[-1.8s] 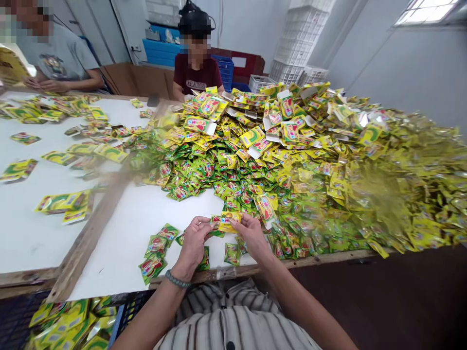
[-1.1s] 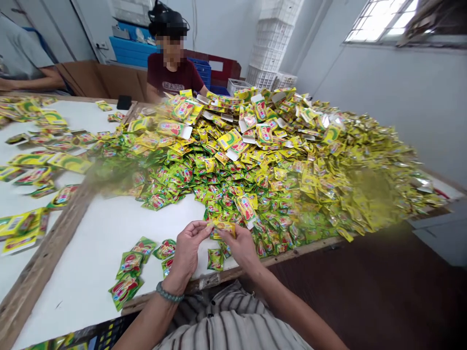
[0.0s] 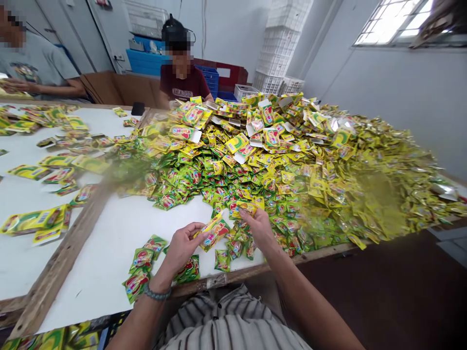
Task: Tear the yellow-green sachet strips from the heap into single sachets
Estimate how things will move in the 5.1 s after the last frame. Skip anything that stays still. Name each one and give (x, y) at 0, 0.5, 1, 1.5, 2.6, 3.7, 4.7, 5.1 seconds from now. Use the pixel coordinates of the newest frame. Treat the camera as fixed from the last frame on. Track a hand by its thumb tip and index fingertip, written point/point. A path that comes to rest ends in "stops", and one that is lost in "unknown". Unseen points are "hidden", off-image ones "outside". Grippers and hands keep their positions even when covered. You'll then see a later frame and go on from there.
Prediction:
yellow watermelon-print carton: (214, 232) (213, 237) (211, 238) (209, 239) (202, 244) hidden hidden hidden
small yellow sachet: (247, 207) (233, 218) (232, 221) (229, 222) hidden hidden hidden hidden
bunch of yellow-green sachets: hidden hidden hidden hidden hidden hidden (205, 218) (200, 230)
left hand: (210, 233)/(208, 227) (210, 232)/(208, 232) (206, 234)/(206, 231) (205, 235)/(205, 231) (209, 233)/(209, 230) (165, 237)/(149, 222) (208, 220)/(201, 217) (191, 230)/(176, 220)
right hand: (238, 209)/(236, 206) (229, 225)/(230, 219) (228, 227)/(229, 223) (226, 227)/(228, 224) (208, 240)/(214, 239) (237, 203)/(236, 190) (214, 217)/(217, 213) (203, 227)/(212, 233)

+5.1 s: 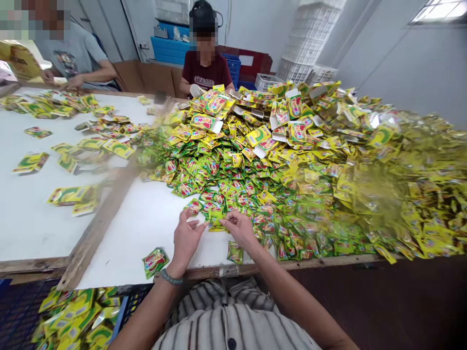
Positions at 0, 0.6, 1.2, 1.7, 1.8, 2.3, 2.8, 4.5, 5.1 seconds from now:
bunch of yellow-green sachets: (216, 221) (215, 221) (223, 220) (225, 221) (222, 220) (227, 221) (227, 218) hidden hidden
left hand: (207, 220)/(193, 208) (212, 214)/(206, 212) (223, 222)/(219, 221) (224, 223)/(218, 223) (222, 221)/(215, 221) (219, 221)/(211, 221) (225, 218)/(216, 216) (227, 93)/(223, 94) (229, 130)/(229, 118)
right hand: (219, 218)/(227, 225) (218, 218)/(223, 216) (223, 219)/(228, 211) (225, 220)/(224, 224) (223, 219)/(224, 222) (239, 213)/(244, 220) (229, 218)/(230, 219) (269, 110)/(271, 105) (241, 155)/(240, 147)

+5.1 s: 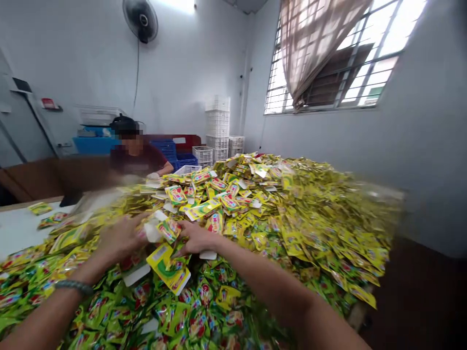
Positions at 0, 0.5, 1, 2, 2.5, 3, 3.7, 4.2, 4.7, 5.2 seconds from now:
right hand: (174, 259)/(172, 247) (187, 286)/(189, 272) outside outside outside outside outside outside outside outside

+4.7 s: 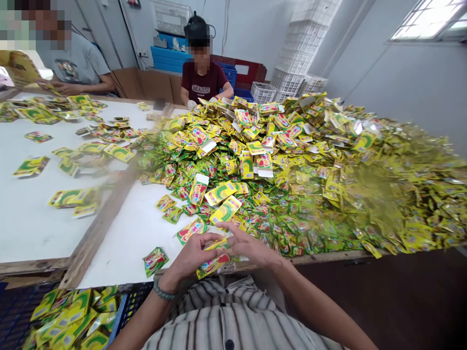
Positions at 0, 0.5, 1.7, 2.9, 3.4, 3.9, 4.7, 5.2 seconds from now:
yellow watermelon-print carton: (225, 210) (225, 210) (220, 227) (218, 233) (220, 237) (226, 237) (223, 238) (221, 242)
right hand: (227, 253)/(215, 228) (246, 219)/(246, 214) (234, 217)/(237, 217) (246, 219)/(241, 214) (244, 222)/(249, 221) (229, 216)/(238, 220) (235, 228)/(230, 230) (225, 229)/(221, 217)

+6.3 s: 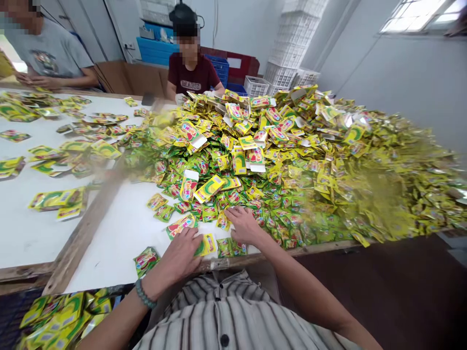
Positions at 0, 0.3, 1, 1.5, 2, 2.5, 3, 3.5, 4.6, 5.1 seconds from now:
yellow watermelon-print carton: (204, 245) (200, 232) (198, 245) (188, 238) (186, 237) (190, 239) (196, 239) (197, 242) hidden hidden
small yellow sachet: (223, 221) (226, 218) (216, 228) hidden hidden hidden hidden hidden hidden hidden
left hand: (198, 254)/(205, 236) (195, 243)/(205, 227) (200, 234)/(200, 226) (191, 231)/(186, 226) (189, 231)/(185, 223) (194, 228)/(192, 221) (199, 233)/(197, 223) (202, 235)/(202, 223) (154, 189)/(153, 189) (219, 210)/(214, 212)
right hand: (233, 226)/(225, 212) (234, 213)/(229, 208) (218, 226)/(212, 225) (208, 214)/(213, 208) (213, 214)/(216, 211) (207, 210)/(213, 204) (208, 220)/(211, 212) (212, 227)/(214, 215) (233, 219)/(231, 210) (230, 224)/(234, 220)

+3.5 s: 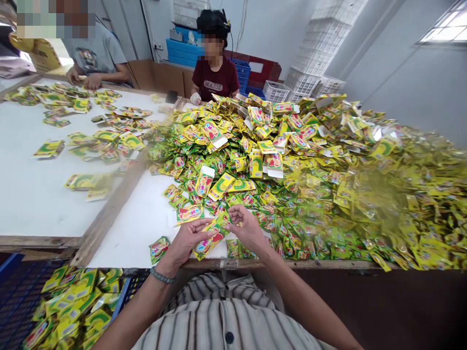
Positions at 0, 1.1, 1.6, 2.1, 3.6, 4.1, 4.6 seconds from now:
yellow watermelon-print carton: (189, 213) (189, 213) (189, 213) (189, 213) (218, 223) (220, 223) (229, 230)
small yellow sachet: hidden (243, 227) (242, 223) (237, 214) (247, 210) (248, 211) (244, 213)
left hand: (216, 232)/(216, 220) (175, 181)/(173, 182) (231, 210)/(226, 211) (224, 220)/(215, 216) (211, 216)/(208, 212) (213, 217)/(210, 212) (226, 228)/(225, 221)
right hand: (225, 225)/(228, 214) (245, 221)/(244, 212) (241, 226)/(245, 221) (234, 215)/(235, 215) (244, 210)/(247, 207) (245, 212)/(246, 209) (240, 216)/(241, 215)

